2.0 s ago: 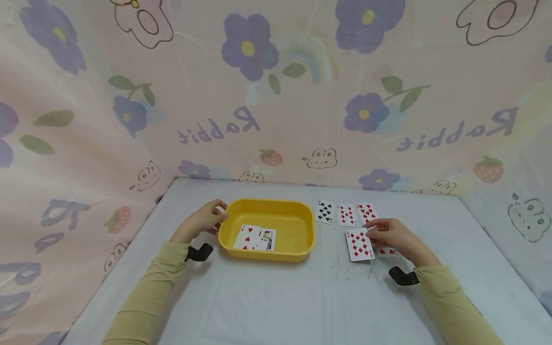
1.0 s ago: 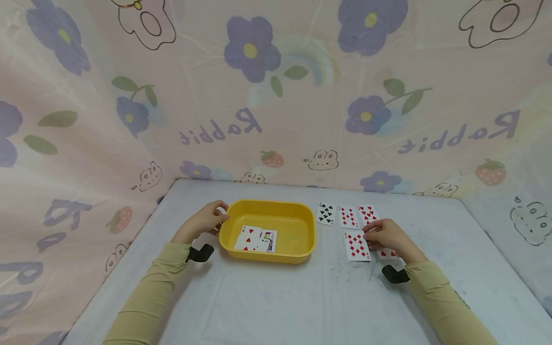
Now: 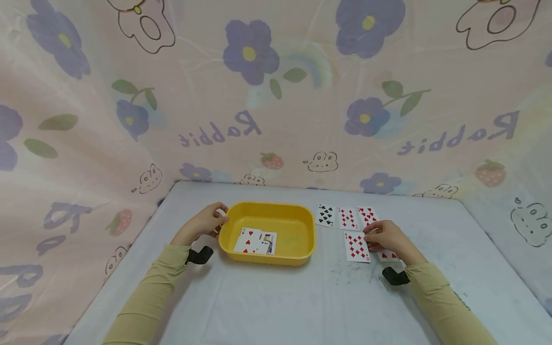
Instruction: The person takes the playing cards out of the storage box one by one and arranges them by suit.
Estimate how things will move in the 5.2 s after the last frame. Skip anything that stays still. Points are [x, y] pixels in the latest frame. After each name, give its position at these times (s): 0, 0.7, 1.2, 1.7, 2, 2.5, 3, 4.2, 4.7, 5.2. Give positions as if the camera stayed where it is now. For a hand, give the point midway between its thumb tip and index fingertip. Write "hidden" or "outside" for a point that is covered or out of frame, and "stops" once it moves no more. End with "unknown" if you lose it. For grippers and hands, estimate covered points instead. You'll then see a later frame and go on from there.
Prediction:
three of hearts card: [248, 241] [248, 241] [248, 241] [248, 241] [248, 241] [248, 241] [246, 239] [291, 215] [351, 238] [400, 270]
right hand: [367, 237] [354, 214] [298, 203] [265, 217] [261, 220] [255, 226] [257, 230] [305, 208] [362, 227] [407, 256]

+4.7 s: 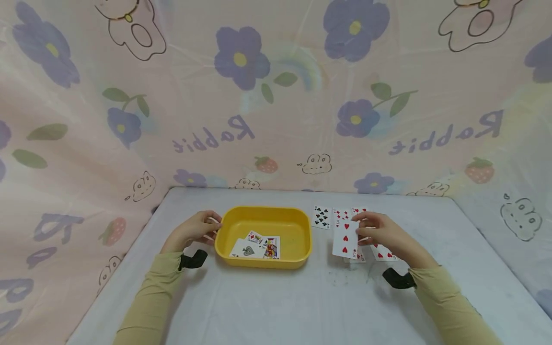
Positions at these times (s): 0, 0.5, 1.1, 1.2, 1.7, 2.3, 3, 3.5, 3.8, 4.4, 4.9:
three of hearts card: [346, 239] [394, 268] [401, 285] [401, 285] stops
right hand: [357, 227] [402, 255] [410, 272] [410, 272] [410, 273] [409, 273] [410, 264] [343, 217] [310, 210] [266, 216] [258, 222]

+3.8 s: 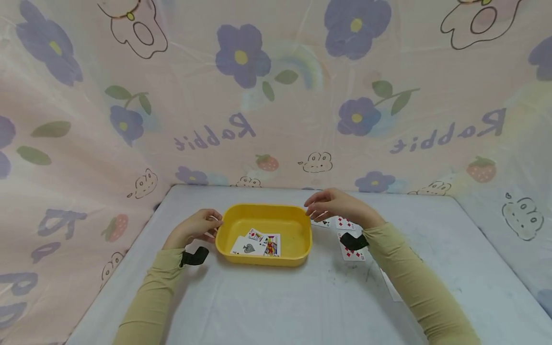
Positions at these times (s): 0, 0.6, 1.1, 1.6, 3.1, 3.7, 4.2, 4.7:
king of diamonds card: [257, 237] [257, 237] [257, 237] [256, 237] [329, 222] [366, 266] [363, 284] [363, 285]
right hand: [310, 208] [266, 214] [259, 220] [254, 229] [342, 226] [378, 274] [377, 288] [377, 289]

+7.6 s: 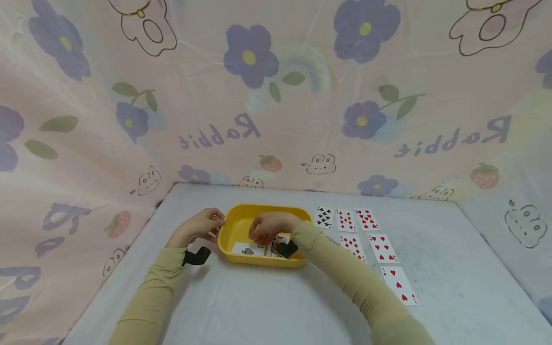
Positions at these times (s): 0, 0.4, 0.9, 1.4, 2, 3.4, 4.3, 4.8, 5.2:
ace of spades card: [248, 250] [249, 248] [262, 226] [272, 217] [320, 198] [390, 215] stops
right hand: [252, 240] [256, 243] [272, 224] [283, 217] [334, 201] [405, 218] [407, 221] [398, 205] [340, 188]

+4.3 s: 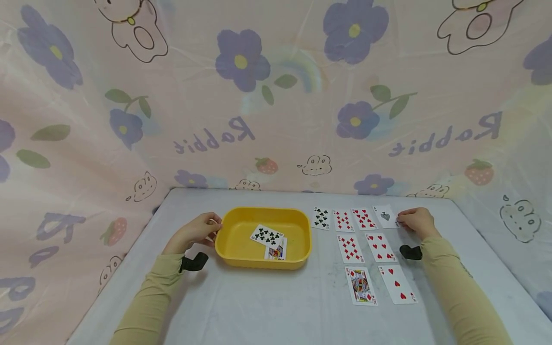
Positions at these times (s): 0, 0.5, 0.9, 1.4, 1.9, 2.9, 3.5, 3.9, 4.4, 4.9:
ten of clubs card: [267, 236] [267, 236] [267, 236] [267, 236] [261, 240] [246, 247] [244, 246] [253, 224] [296, 209] [332, 226]
right hand: [404, 220] [394, 204] [335, 188] [278, 218] [265, 234] [251, 239] [253, 241] [264, 222] [309, 211] [345, 228]

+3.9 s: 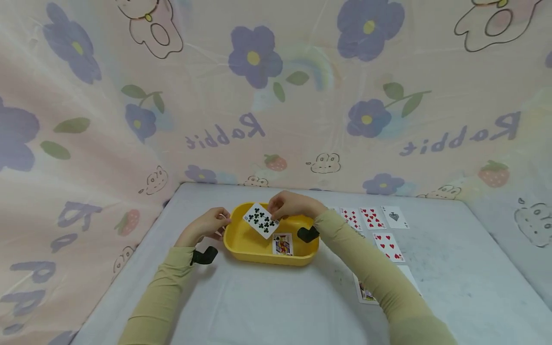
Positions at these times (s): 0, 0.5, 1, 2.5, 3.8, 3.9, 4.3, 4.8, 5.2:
ten of clubs card: [261, 220] [304, 206] [340, 225] [330, 245] [327, 250] stops
right hand: [273, 219] [318, 209] [353, 226] [346, 245] [280, 222] [280, 223] stops

